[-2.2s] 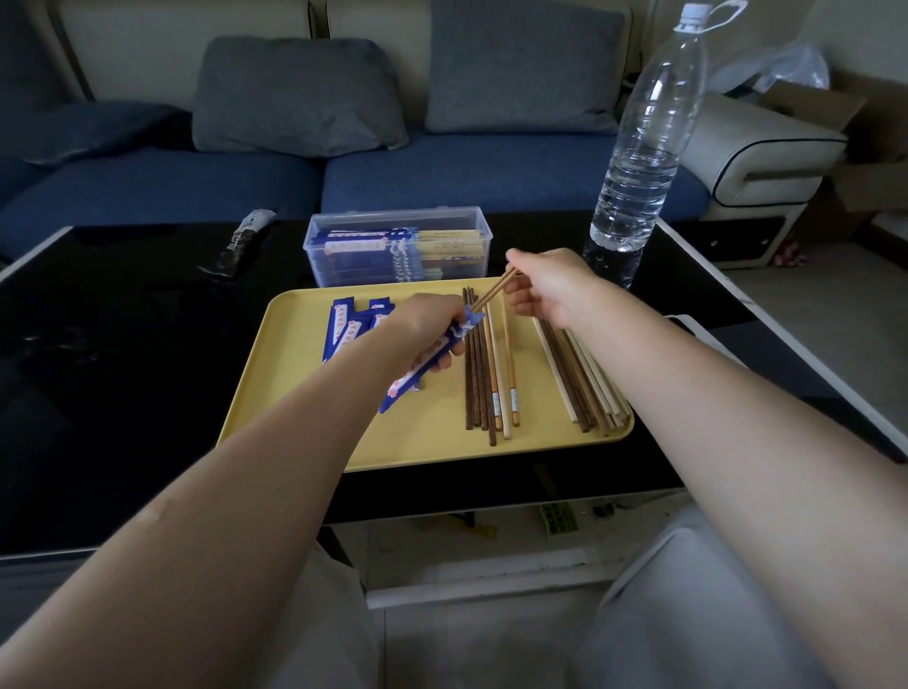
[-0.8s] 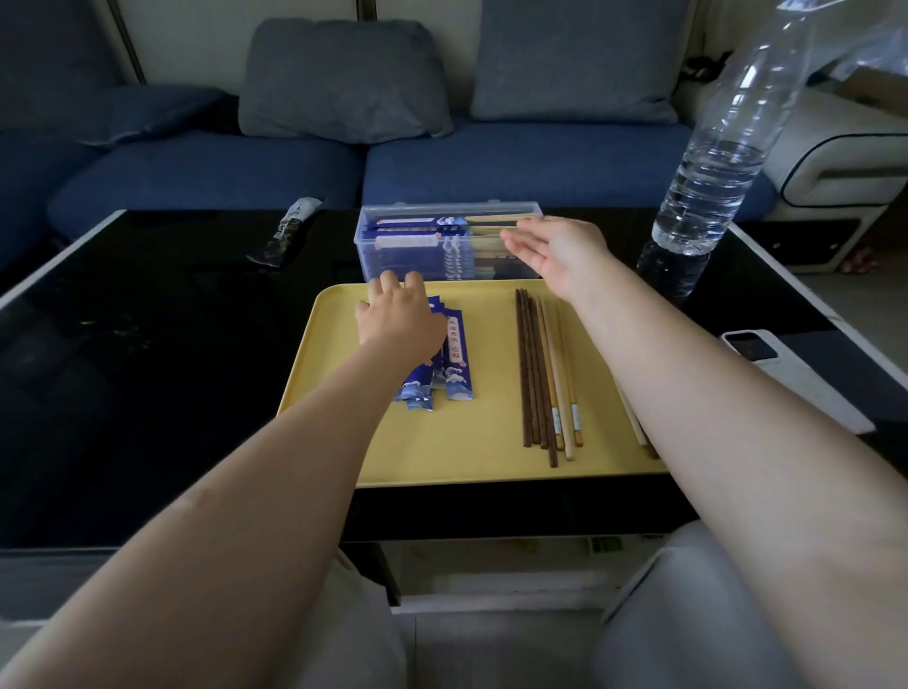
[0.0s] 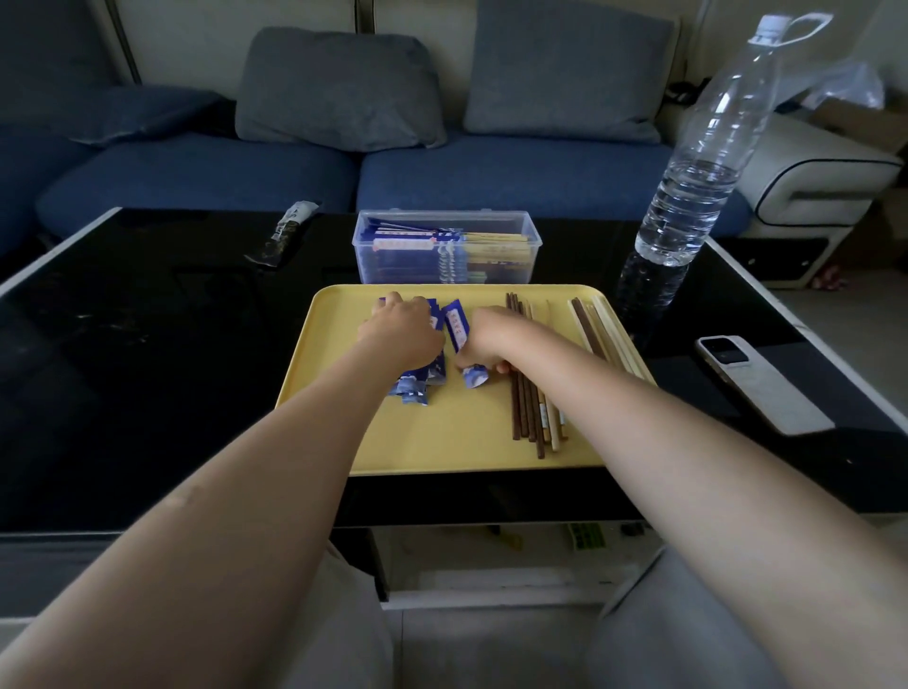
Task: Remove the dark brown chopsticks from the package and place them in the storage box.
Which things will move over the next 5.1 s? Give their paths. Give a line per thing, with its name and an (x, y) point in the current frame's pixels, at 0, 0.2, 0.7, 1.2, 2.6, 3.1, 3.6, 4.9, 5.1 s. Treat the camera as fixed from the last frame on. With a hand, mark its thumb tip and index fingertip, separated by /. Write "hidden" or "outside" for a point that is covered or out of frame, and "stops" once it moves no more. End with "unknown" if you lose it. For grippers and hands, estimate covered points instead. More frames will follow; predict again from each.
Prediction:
blue paper chopstick sleeve: (463, 341) (484, 302) (500, 320) (486, 370) (466, 369) (483, 368) (480, 368) (469, 370) (469, 370)
light bamboo chopstick: (549, 412) (549, 412) (549, 412) (568, 387) (621, 259) (549, 299) (537, 316) (527, 318) (528, 318)
bunch of loose mixed chopsticks: (607, 341) (607, 341) (607, 341) (607, 341) (607, 341) (607, 341) (644, 390) (567, 388) (569, 389)
left hand: (433, 329)/(420, 306) (442, 322)/(433, 273) (518, 316)/(492, 320) (525, 341)/(487, 354) (507, 359)/(498, 348) (527, 344)/(511, 339) (519, 331)/(504, 345) (507, 330)/(481, 341) (508, 331)/(481, 342)
right hand: (465, 359)/(480, 360) (487, 312)/(499, 323) (528, 294)/(524, 312) (540, 353)/(559, 363) (606, 247)/(586, 261) (545, 276)/(535, 318) (620, 350)/(621, 345) (558, 367)/(570, 368) (566, 361)/(579, 364)

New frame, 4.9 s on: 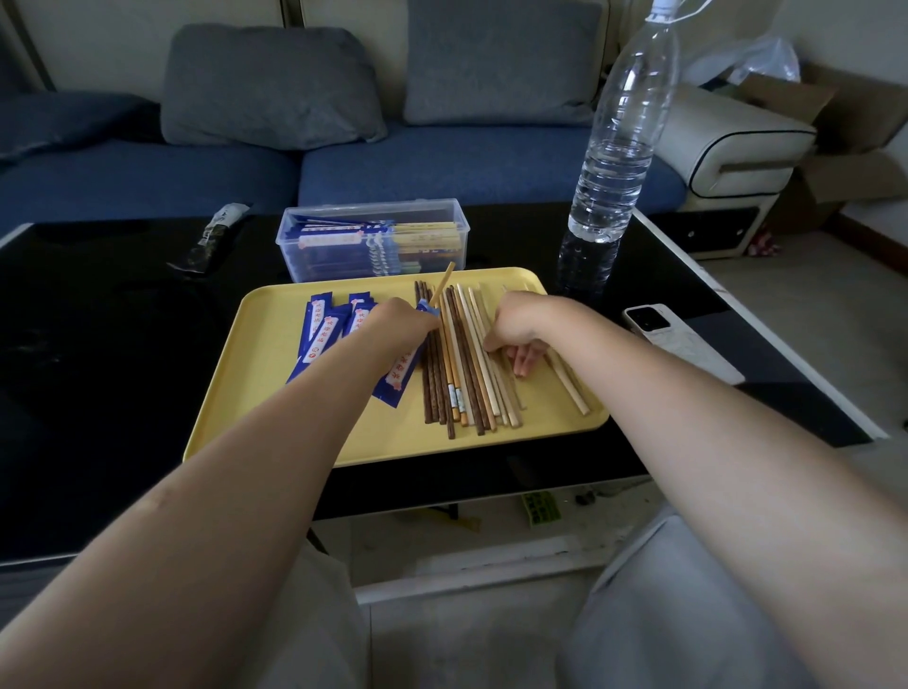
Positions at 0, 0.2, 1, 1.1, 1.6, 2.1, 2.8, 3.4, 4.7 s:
blue paper chopstick sleeve: (404, 359) (404, 360) (404, 361) (404, 361) (405, 358) (388, 361) (390, 359) (393, 361) (361, 203)
light bamboo chopstick: (434, 300) (434, 300) (436, 300) (434, 300) (434, 291) (433, 291) (438, 290) (439, 296) (419, 195)
light bamboo chopstick: hidden hidden (510, 363) (508, 362) (472, 286) (507, 229) (467, 267) (449, 291) (419, 201)
left hand: (437, 316)/(414, 329) (437, 317)/(413, 331) (438, 318)/(415, 330) (438, 318)/(415, 333) (433, 306)/(414, 327) (426, 311)/(425, 323) (424, 312)/(423, 330) (425, 318)/(421, 337) (342, 259)/(319, 212)
right hand: (491, 348)/(504, 348) (498, 342)/(511, 343) (507, 336)/(516, 316) (499, 341)/(510, 316) (480, 284)/(475, 285) (493, 237)/(478, 249) (448, 276)/(444, 290) (446, 294)/(441, 296) (477, 189)/(484, 188)

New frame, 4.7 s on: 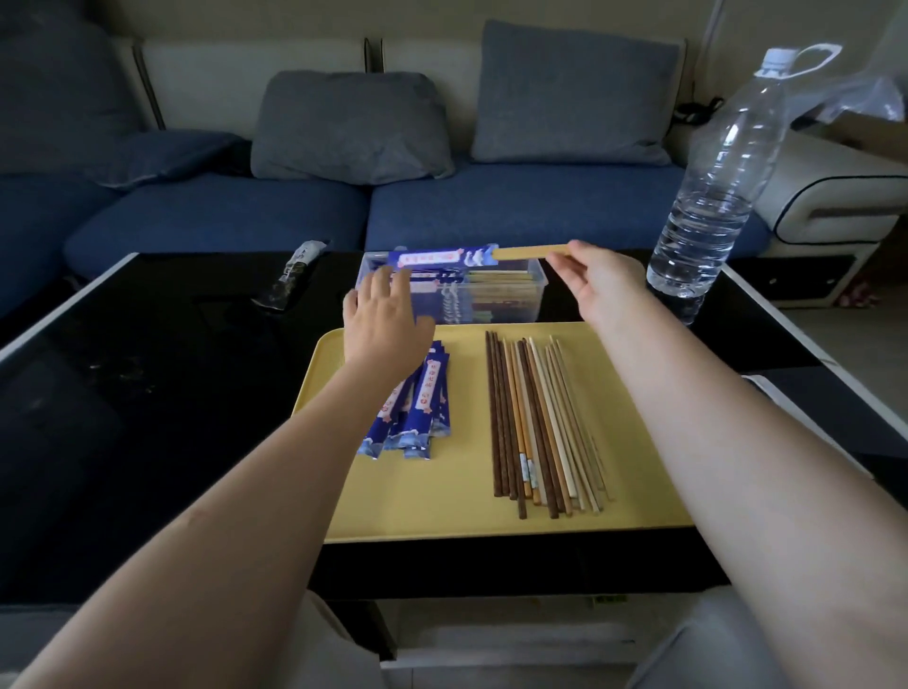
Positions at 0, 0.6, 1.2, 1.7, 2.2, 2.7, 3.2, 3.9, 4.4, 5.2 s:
blue paper chopstick sleeve: (443, 257) (423, 273) (425, 277) (425, 277) hidden hidden hidden hidden hidden hidden
light bamboo chopstick: (502, 251) (476, 272) (478, 274) hidden hidden hidden hidden hidden hidden hidden
light bamboo chopstick: (502, 257) (476, 276) (478, 279) hidden hidden hidden hidden hidden hidden hidden
blue paper chopstick sleeve: (424, 396) (424, 396) (441, 372) (463, 341) (495, 355) (476, 393) (479, 405) (466, 415) (448, 417) (462, 418)
pale bamboo chopstick: hidden hidden hidden hidden hidden (537, 418) (531, 413) (534, 357) (541, 306) (576, 304)
left hand: (419, 311)/(401, 263) (427, 335)/(415, 303) (445, 379)/(428, 342) (469, 322)/(453, 348) (514, 351)/(503, 343) (504, 365)/(490, 385) (502, 373)/(495, 390) (505, 391)/(500, 394) (491, 393)/(479, 398) (509, 404)/(497, 406)
right hand: (563, 247)/(570, 247) (530, 271)/(542, 256) (504, 325)/(500, 325) (493, 358)/(491, 353) (526, 342)/(525, 349) (551, 402)/(565, 405) (536, 411)/(544, 411) (526, 355)/(516, 343) (535, 309)/(528, 300) (572, 297)/(548, 312)

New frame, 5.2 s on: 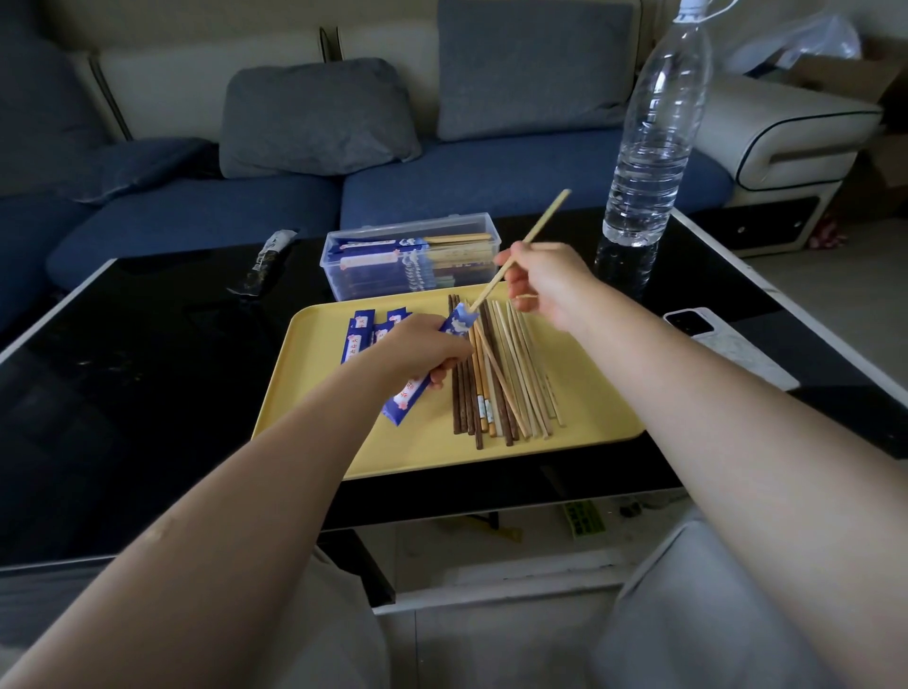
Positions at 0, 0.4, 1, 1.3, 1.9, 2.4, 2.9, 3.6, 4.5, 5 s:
blue paper chopstick sleeve: (424, 369) (430, 372) (422, 382) (422, 384) (415, 386) (410, 389) (434, 385) (419, 381) (425, 375) (367, 333)
pale bamboo chopstick: (516, 253) (473, 303) (449, 312) (455, 318) (450, 320) (446, 323) (451, 315) (466, 320) (466, 310) (438, 291)
pale bamboo chopstick: (499, 376) (499, 376) (499, 376) (499, 376) (484, 384) (482, 373) (489, 306) (545, 250) (472, 310) (439, 294)
bunch of loose mixed chopsticks: (522, 372) (522, 372) (522, 372) (528, 396) (530, 398) (528, 374) stops
left hand: (467, 352)/(455, 355) (478, 347)/(463, 354) (459, 337)/(452, 349) (457, 334)/(449, 349) (452, 338)/(442, 354) (447, 342)/(437, 356) (453, 347)/(453, 352) (450, 343)/(455, 357) (447, 329)/(456, 344) (415, 296)/(408, 308)
right hand: (514, 247)/(494, 264) (486, 271)/(481, 292) (495, 360)/(507, 371) (486, 356)/(493, 348) (484, 355)/(492, 342) (468, 352)/(494, 353) (483, 298)/(477, 293) (559, 232)/(543, 237) (504, 267)/(502, 253) (495, 265)/(493, 260)

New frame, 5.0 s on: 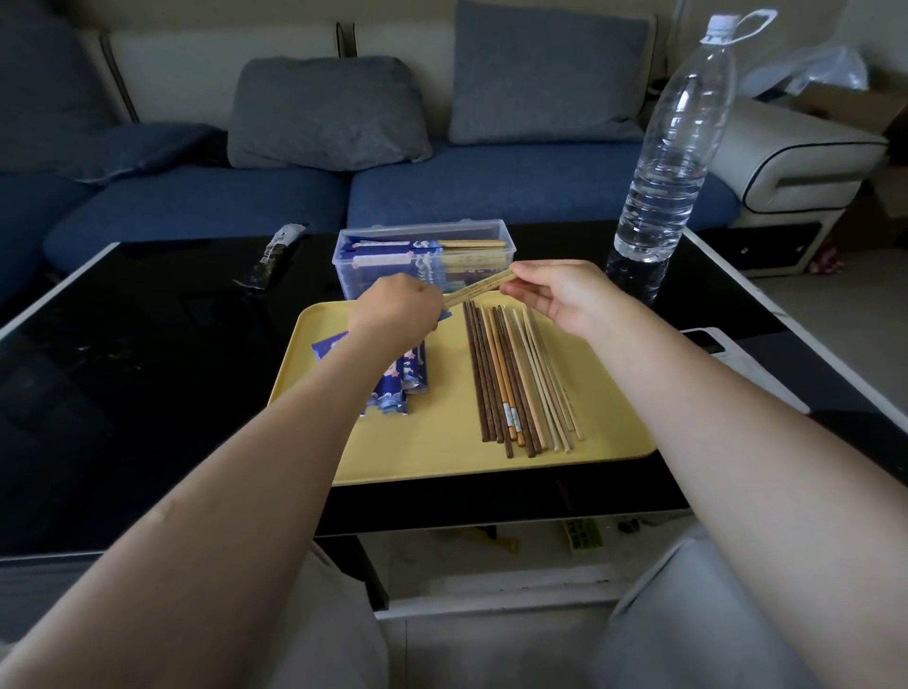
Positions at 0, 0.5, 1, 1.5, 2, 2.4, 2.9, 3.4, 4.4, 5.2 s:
blue paper chopstick sleeve: (377, 334) (402, 245) (392, 253) stops
pale bamboo chopstick: (453, 296) (457, 238) (444, 244) hidden hidden hidden hidden hidden hidden hidden
pale bamboo chopstick: (455, 300) (457, 244) (445, 249) hidden hidden hidden hidden hidden hidden hidden
blue paper chopstick sleeve: hidden (392, 373) (392, 373) (392, 372) (432, 284) (454, 325) (454, 373) (446, 371) (426, 386) (432, 380)
orange chopstick with white band: hidden (505, 379) (505, 379) (505, 379) (505, 379) (505, 379) (507, 385) (489, 336) (540, 262) (460, 316)
left hand: (429, 300)/(422, 312) (406, 309)/(386, 259) (405, 319)/(393, 278) (387, 330)/(374, 320) (408, 323)/(391, 280) (474, 325)/(454, 319) (481, 335)/(459, 360) (479, 332)/(454, 351) (482, 362)/(463, 366) (457, 339)/(456, 345)
right hand: (513, 274)/(510, 268) (523, 240)/(528, 236) (482, 277)/(486, 249) (396, 362)/(426, 363) (444, 314)/(444, 317) (484, 302)/(481, 306) (496, 360)/(508, 366) (476, 338)/(500, 350) (544, 253)/(527, 265) (500, 351)/(506, 359)

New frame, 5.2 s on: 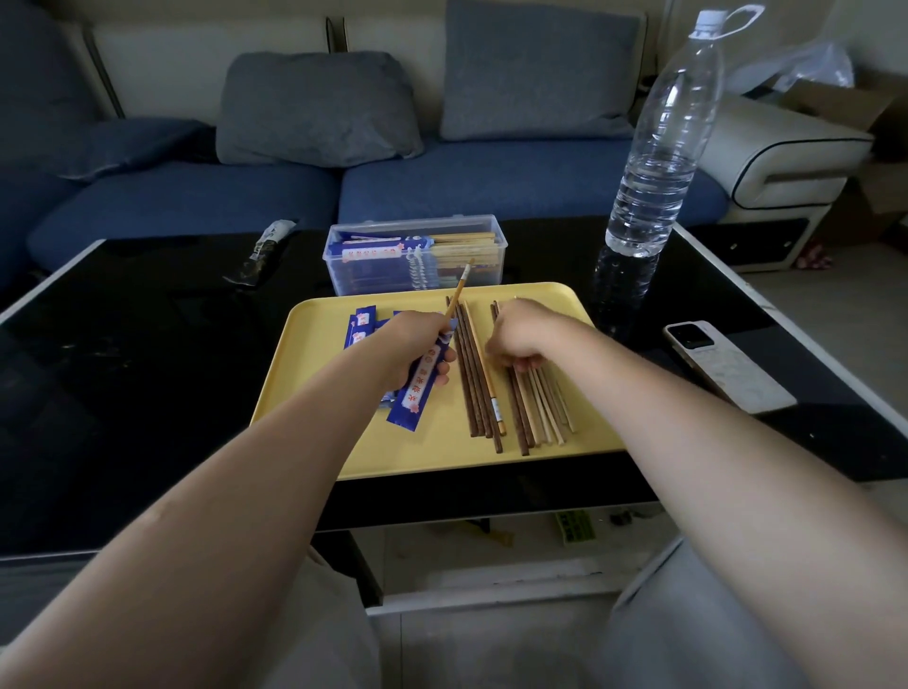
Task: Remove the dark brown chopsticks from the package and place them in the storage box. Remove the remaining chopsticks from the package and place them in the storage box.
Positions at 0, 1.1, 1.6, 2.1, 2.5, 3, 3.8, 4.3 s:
blue paper chopstick sleeve: (424, 375) (421, 381) (420, 380) (422, 378) (423, 372) (407, 337) (409, 230) (384, 235)
orange chopstick with white band: (451, 311) (449, 310) (469, 318) (469, 312) (466, 301) (447, 295) (456, 227) (431, 229)
orange chopstick with white band: (487, 375) (493, 258) (537, 244) (517, 273) (471, 299) (448, 296) (453, 231) (429, 231)
left hand: (449, 334)/(448, 340) (445, 337)/(445, 339) (456, 343)/(456, 347) (457, 338)/(455, 344) (449, 325)/(449, 343) (427, 306)/(431, 326) (380, 281)/(357, 234) (395, 313)/(375, 267)
right hand: (492, 346)/(498, 354) (480, 262)/(475, 257) (544, 222)/(526, 244) (526, 256)/(515, 270) (461, 309)/(460, 316) (490, 265)/(493, 260) (518, 230)/(515, 229) (482, 245)/(486, 237)

